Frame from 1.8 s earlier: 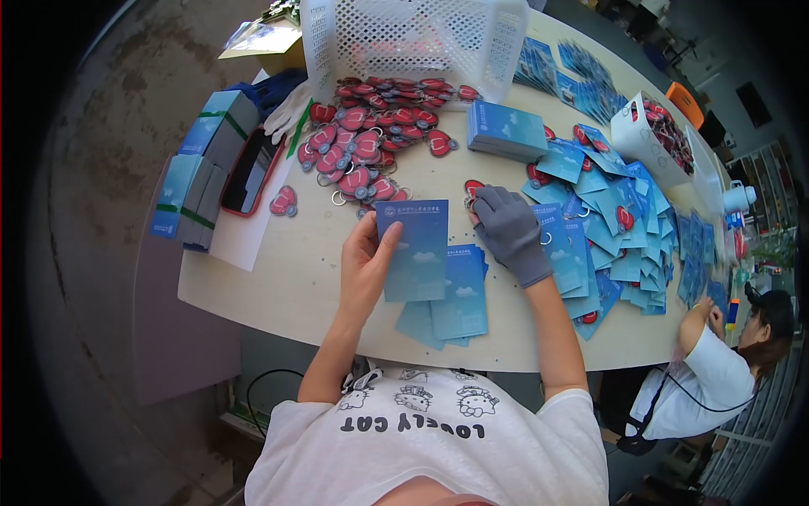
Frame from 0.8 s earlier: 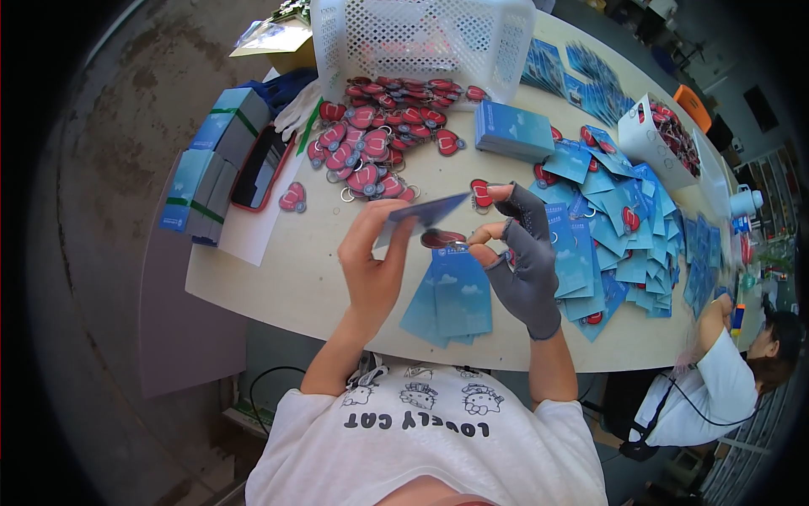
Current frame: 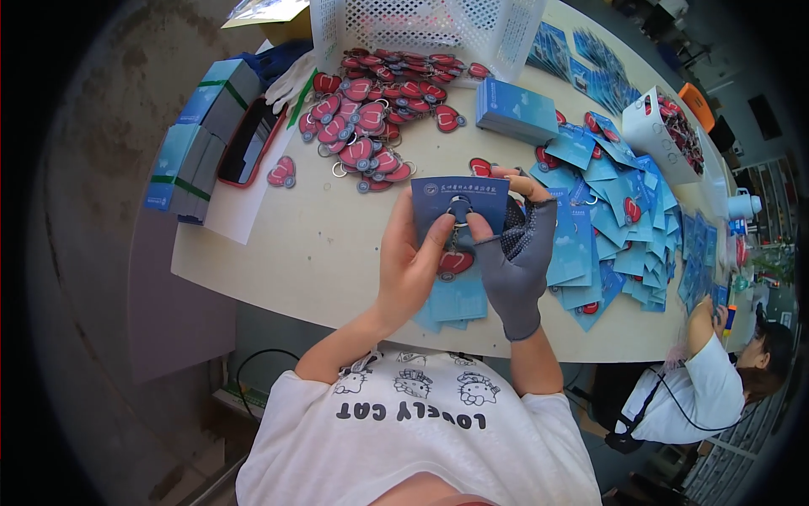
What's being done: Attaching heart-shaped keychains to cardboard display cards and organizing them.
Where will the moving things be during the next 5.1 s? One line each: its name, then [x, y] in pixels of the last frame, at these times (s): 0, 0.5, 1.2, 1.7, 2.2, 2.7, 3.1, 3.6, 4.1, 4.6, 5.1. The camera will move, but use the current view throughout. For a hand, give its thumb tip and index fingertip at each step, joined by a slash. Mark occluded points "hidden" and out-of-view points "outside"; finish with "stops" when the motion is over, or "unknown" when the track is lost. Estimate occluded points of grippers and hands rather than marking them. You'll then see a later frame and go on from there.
blue display card: [460, 223] [573, 229] [573, 229] [573, 229] [573, 229] hidden hidden hidden hidden hidden hidden
blue display card: [458, 295] [458, 295] [394, 191] [477, 218] [461, 223] [568, 225] [568, 225] hidden hidden hidden hidden
blue display card: hidden hidden [464, 290] [464, 290] [464, 290] [464, 290] [451, 281] [441, 248] [474, 235] [467, 239] [472, 247]
red heart keychain: [454, 262] [544, 216] hidden hidden hidden hidden hidden hidden hidden hidden hidden
red heart keychain: [480, 168] [480, 168] [493, 184] [460, 260] [458, 261] [543, 197] hidden hidden hidden hidden hidden
red heart keychain: [398, 171] [398, 171] [398, 171] [398, 171] [398, 171] [398, 171] [394, 177] [466, 156] [473, 273] [462, 275] [461, 290]
left hand: [448, 217]/[442, 189] [454, 262]/[427, 230] [382, 187]/[373, 178] [464, 229]/[463, 216] [450, 218]/[446, 193] [452, 265]/[425, 236] [446, 250]/[429, 231] [418, 228]/[412, 220] [450, 234]/[447, 217] [459, 241]/[460, 217] [463, 244]/[464, 222]
right hand: [474, 215]/[508, 179] [587, 199]/[607, 175] [503, 204]/[514, 195] [484, 234]/[493, 226] [475, 221]/[507, 186] [587, 200]/[608, 175] [413, 173]/[420, 157] [477, 183]/[483, 175] [484, 223]/[497, 215] [476, 235]/[496, 221] [482, 243]/[508, 183]

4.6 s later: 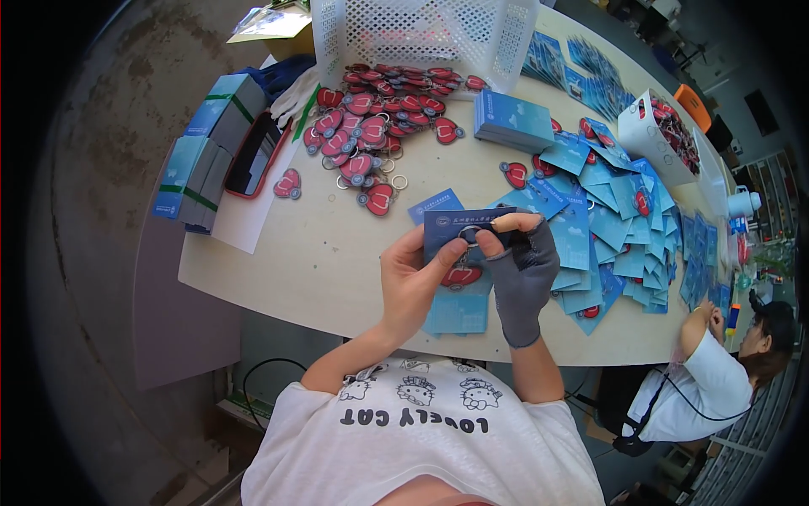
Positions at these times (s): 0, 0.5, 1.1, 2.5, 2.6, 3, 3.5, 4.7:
blue display card: [465, 240] [472, 251] [573, 232] hidden hidden hidden hidden hidden
blue display card: [434, 205] [434, 205] [434, 205] [367, 214] [403, 236] [435, 229] [440, 237] hidden
red heart keychain: [461, 275] [462, 290] [560, 207] [560, 207] [560, 207] [560, 207] [560, 207] hidden
red heart keychain: [378, 199] [378, 199] [378, 199] [456, 243] [420, 274] [426, 264] [436, 284] [537, 191]
left hand: [459, 244]/[460, 222] [463, 248]/[464, 228] [452, 249]/[411, 204] [353, 213]/[345, 203] [382, 219]/[376, 201] [426, 235]/[426, 214] [434, 238]/[426, 203] [358, 215]/[358, 215]
right hand: [475, 238]/[494, 224] [481, 247]/[505, 189] [622, 203]/[641, 181] [463, 208]/[470, 201] [451, 219]/[457, 212] [448, 226]/[458, 225] [458, 231]/[483, 183] [439, 165]/[446, 156]

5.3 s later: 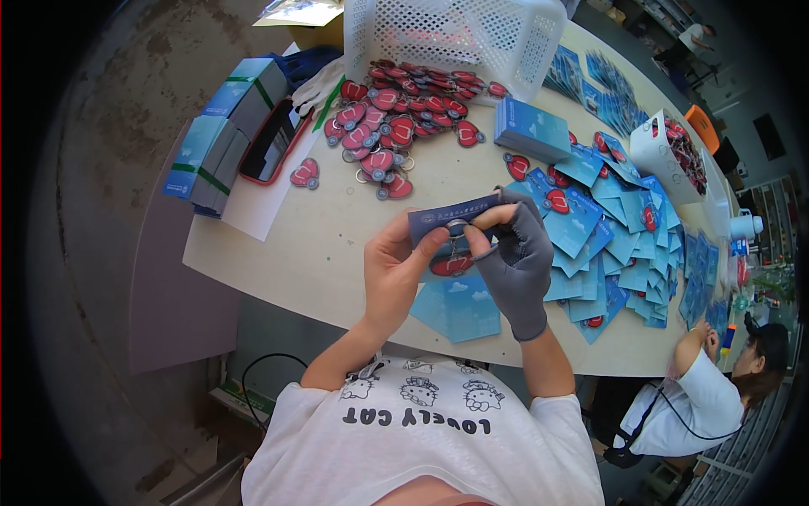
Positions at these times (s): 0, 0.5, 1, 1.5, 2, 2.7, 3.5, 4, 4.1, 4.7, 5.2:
blue display card: [455, 229] [472, 249] [560, 223] hidden hidden hidden hidden hidden hidden hidden hidden
blue display card: hidden hidden [473, 292] [448, 279] [438, 333] [399, 208] [463, 226] [467, 229] [463, 232] [613, 240] [604, 238]
blue display card: hidden hidden hidden hidden [463, 301] [463, 301] [463, 301] [463, 301] [463, 301] [463, 301] [445, 274]
red heart keychain: [451, 263] [463, 293] [561, 201] stops
red heart keychain: [468, 133] [468, 133] [468, 133] [455, 162] [453, 179] [445, 211] [464, 259] [463, 267] [461, 269] [601, 252] [594, 241]
left hand: [446, 233]/[448, 219] [474, 254]/[460, 213] [467, 273]/[442, 245] [436, 251]/[421, 240] [445, 326]/[453, 309] [389, 207]/[383, 198] [453, 226]/[456, 204] [455, 228]/[455, 200] [454, 231]/[453, 204] [454, 275]/[424, 229] [434, 260]/[423, 238]
right hand: [462, 240]/[473, 225] [486, 245]/[508, 200] [576, 196]/[588, 174] [455, 177]/[460, 154] [449, 182]/[456, 174] [471, 213]/[480, 202] [477, 223]/[509, 195] [480, 227]/[518, 196] [477, 230]/[512, 196] [631, 229]/[648, 211] [431, 147]/[435, 116]

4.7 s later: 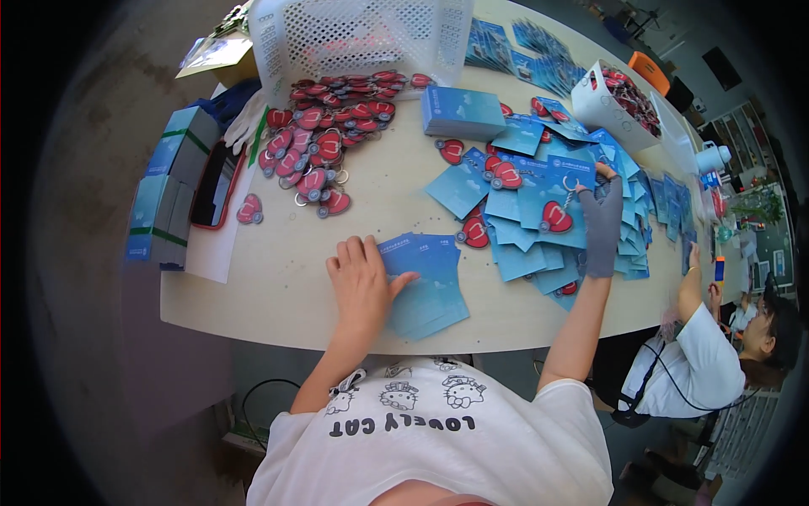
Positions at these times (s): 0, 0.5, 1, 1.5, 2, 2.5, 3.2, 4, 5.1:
blue display card: [417, 286] [393, 277] [396, 283] [417, 292] stops
white perforated plastic basket: [363, 42] [363, 42] [363, 42] [371, 40] [343, 37] outside outside [376, 9] [688, 116]
left hand: [410, 274]/[370, 237] [386, 265]/[371, 246] [387, 266]/[375, 250] [271, 95]/[244, 80] [246, 121]/[238, 118] [193, 55]/[182, 48] unknown
right hand: [582, 188]/[596, 165] [355, 157]/[354, 126] [332, 153]/[330, 117] [448, 41]/[451, 37] [429, 26]/[432, 17] outside outside [528, 96]/[486, 82] [695, 167]/[686, 165]

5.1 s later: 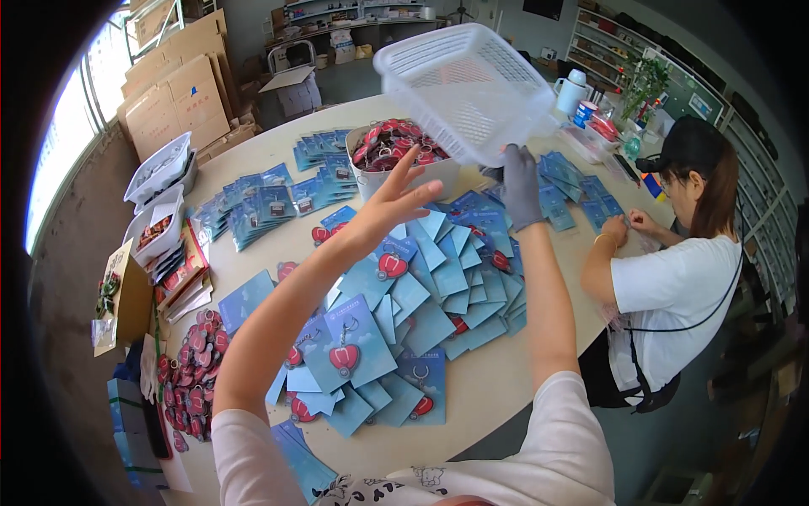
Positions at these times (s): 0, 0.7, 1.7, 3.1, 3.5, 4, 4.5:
white perforated plastic basket: [465, 95] [513, 104] [492, 108] stops
white work glove: [149, 367] [149, 367] [149, 367] [100, 349] [129, 371] stops
green strap: [135, 385] [135, 385] [135, 385] [135, 385] [135, 385] [135, 385] [151, 365]
left hand: [430, 181]/[417, 153] [186, 337]/[190, 324] [196, 413]/[172, 401] [97, 360]/[90, 348] [107, 413]/[93, 392] [219, 430]/[189, 407] [177, 376]/[166, 381]
right hand: [506, 144]/[499, 150] [535, 122]/[539, 123] [160, 364]/[158, 343] [98, 355]/[92, 353] [127, 364]/[118, 362] [194, 340]/[201, 329] [183, 363]/[182, 351]

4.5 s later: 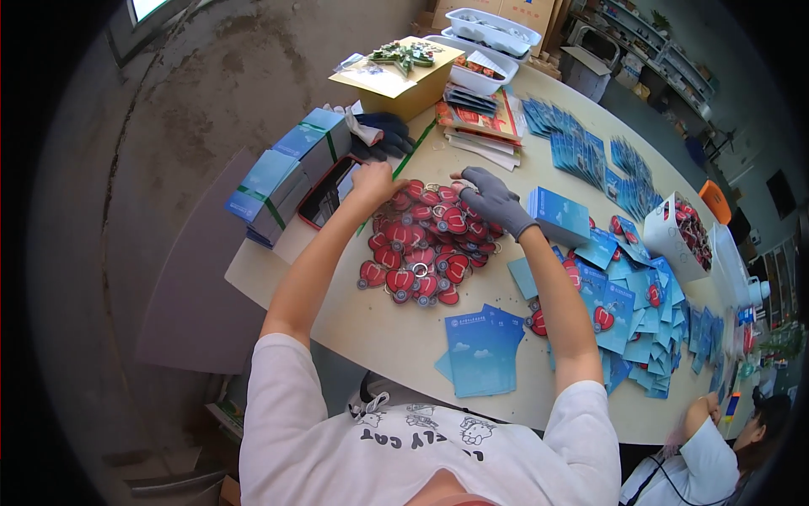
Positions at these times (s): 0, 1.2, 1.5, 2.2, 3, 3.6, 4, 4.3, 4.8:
green strap: [410, 152] [399, 179] [401, 178] [420, 74] [401, 94] stops
left hand: [404, 181]/[382, 172] [402, 158]/[401, 148] [382, 190]/[395, 154] [338, 51]/[345, 49] [402, 150]/[418, 133] [438, 293]/[443, 256] [406, 257]/[407, 244] [462, 345]/[441, 315] [458, 335]/[449, 311]
right hand: [459, 187]/[458, 177] [411, 179]/[404, 171] [402, 143]/[384, 144] [406, 72]/[399, 65] [530, 242]/[538, 233] [551, 304]/[541, 288] [514, 214]/[513, 210] [495, 200]/[498, 199] [500, 195]/[506, 187]

